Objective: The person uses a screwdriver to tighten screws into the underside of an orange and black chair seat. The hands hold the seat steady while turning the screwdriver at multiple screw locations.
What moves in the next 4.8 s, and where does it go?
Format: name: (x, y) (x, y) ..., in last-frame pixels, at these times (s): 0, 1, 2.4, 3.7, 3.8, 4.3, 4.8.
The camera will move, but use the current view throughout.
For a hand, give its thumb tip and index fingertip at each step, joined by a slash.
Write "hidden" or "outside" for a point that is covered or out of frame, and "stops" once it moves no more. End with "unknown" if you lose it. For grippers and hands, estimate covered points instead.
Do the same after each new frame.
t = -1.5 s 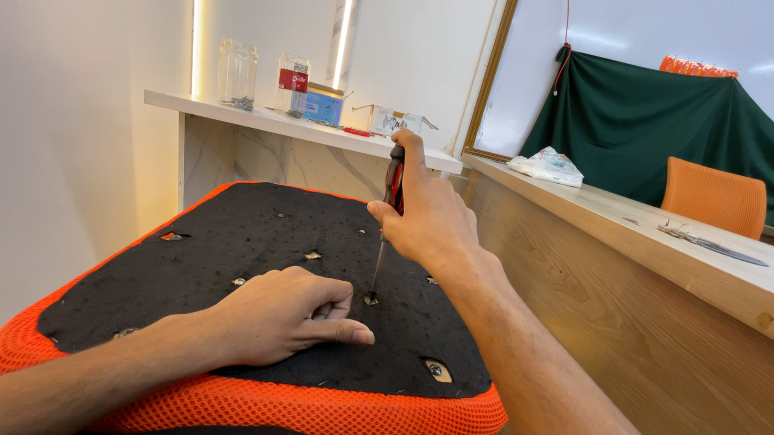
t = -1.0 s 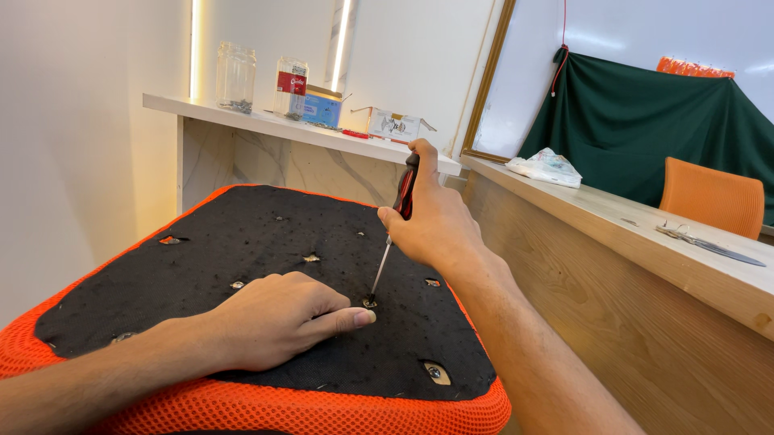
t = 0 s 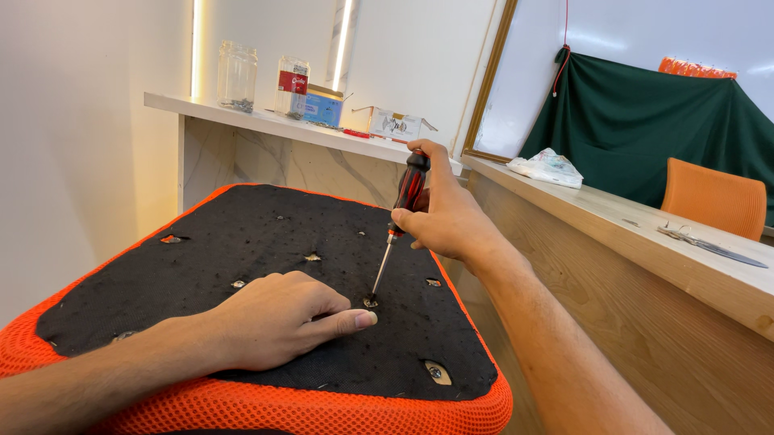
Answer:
left hand: (368, 322)/(311, 348) (373, 325)/(329, 346) (362, 313)/(332, 324) (367, 329)/(334, 324) (367, 329)/(340, 320) (352, 319)/(337, 277) (357, 333)/(348, 288)

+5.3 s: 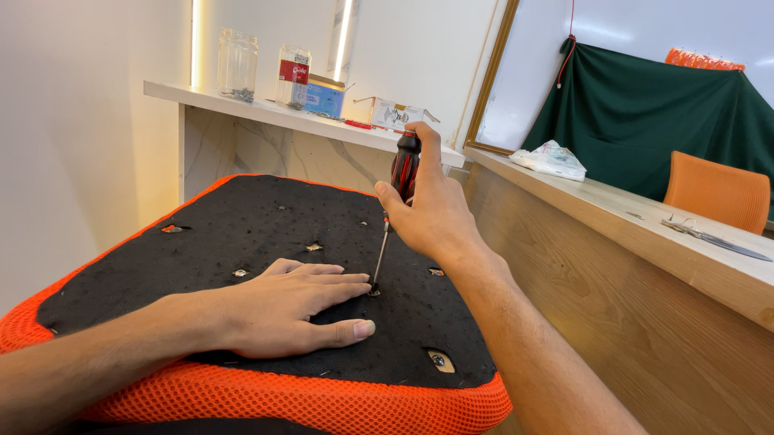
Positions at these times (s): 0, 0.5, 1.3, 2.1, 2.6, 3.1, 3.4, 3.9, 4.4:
red and black screwdriver: (393, 205) (396, 207) (401, 214) (406, 215) (398, 210) (400, 209) (408, 208) (401, 205) (433, 243)
right hand: (384, 187)/(414, 127) (384, 191)/(410, 128) (392, 201)/(420, 139) (398, 211)/(426, 138) (385, 206)/(417, 133) (387, 206)/(424, 130) (404, 195)/(435, 124) (416, 215)/(427, 180) (402, 234)/(402, 231)

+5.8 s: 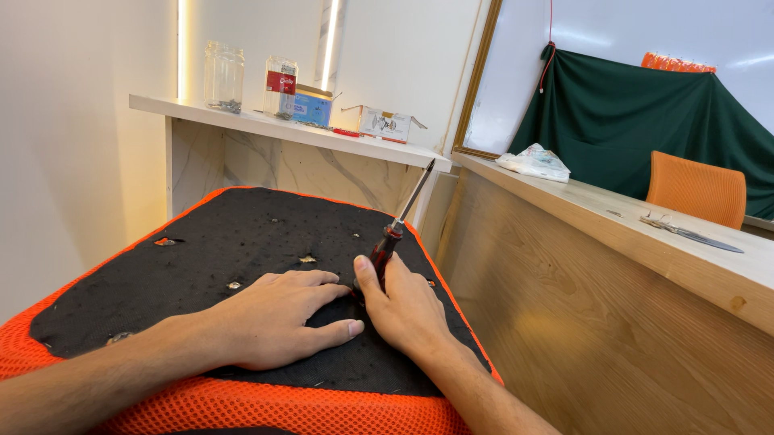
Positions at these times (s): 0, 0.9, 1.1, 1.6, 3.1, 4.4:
right hand: (360, 263)/(374, 278) (372, 256)/(385, 269) (371, 256)/(385, 269) (365, 264)/(386, 276) (370, 265)/(391, 276) (374, 259)/(394, 263)

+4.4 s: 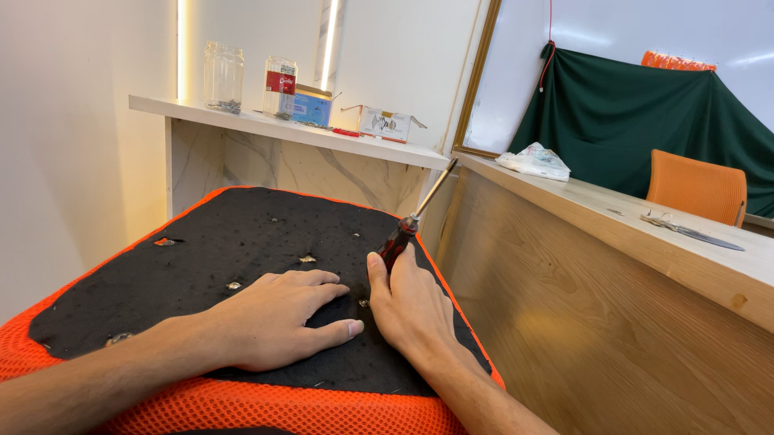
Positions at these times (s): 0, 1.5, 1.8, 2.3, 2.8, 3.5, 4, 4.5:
red and black screwdriver: (406, 228) (401, 225) (398, 226) (404, 230) (404, 221) (391, 224) (392, 224) (471, 232)
left hand: (352, 328)/(340, 291) (358, 328)/(349, 289) (358, 331)/(352, 290) (366, 329)/(343, 261) (357, 333)/(341, 281) (361, 329)/(339, 265) (358, 329)/(346, 284) (357, 330)/(352, 292)
right hand: (372, 258)/(393, 262) (371, 257)/(379, 269) (369, 258)/(378, 266) (380, 254)/(390, 274) (377, 250)/(388, 264) (370, 260)/(389, 270) (366, 266)/(387, 269) (441, 232)/(423, 264)

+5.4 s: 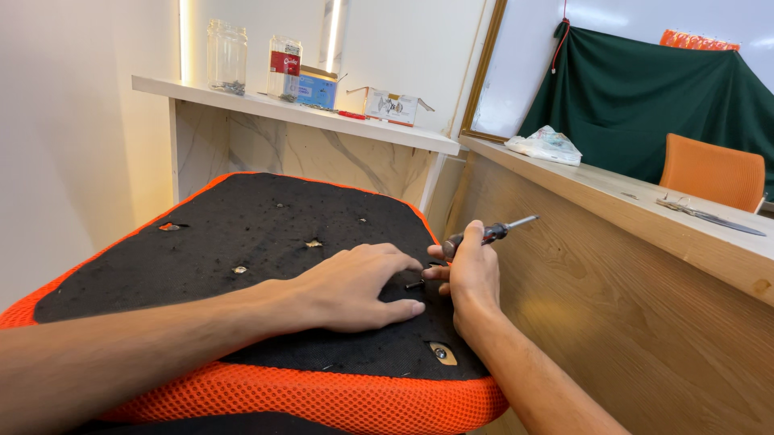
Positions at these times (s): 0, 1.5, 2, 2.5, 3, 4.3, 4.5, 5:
red and black screwdriver: (490, 234) (420, 232) (424, 235) (425, 236) (427, 235) (427, 210) (417, 203) (411, 205)
small black screw: (414, 285) (397, 281) hidden hidden hidden hidden hidden (370, 273)
left hand: (418, 311)/(420, 270) (386, 281)/(397, 269) (393, 285)/(398, 281) (404, 283)/(392, 280) (399, 279)/(382, 279) (372, 296)/(371, 286) (373, 291)/(359, 272) (371, 292)/(362, 274)
right hand: (478, 219)/(446, 248) (447, 215)/(441, 230) (453, 219)/(445, 236) (457, 220)/(448, 239) (457, 220)/(448, 239) (438, 186)/(443, 186) (437, 176)/(441, 171) (408, 191)/(468, 129)

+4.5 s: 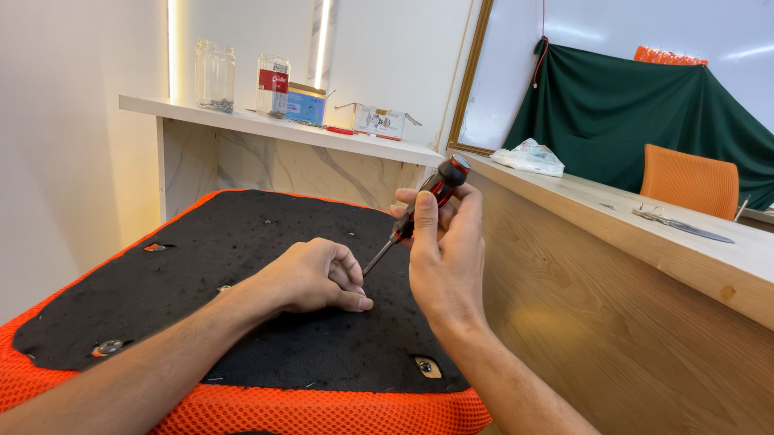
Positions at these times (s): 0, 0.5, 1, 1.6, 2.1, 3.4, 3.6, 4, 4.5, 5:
red and black screwdriver: (408, 221) (402, 224) (397, 223) (393, 223) (382, 216) (370, 212) (376, 217) (371, 214) (371, 215) (382, 226)
right hand: (427, 195)/(431, 190) (399, 210)/(457, 151) (395, 209)/(440, 145) (384, 211)/(425, 145) (363, 207)/(398, 139) (352, 207)/(378, 135) (360, 212)/(394, 143) (356, 211)/(388, 140) (357, 213)/(383, 142) (369, 211)/(395, 146)

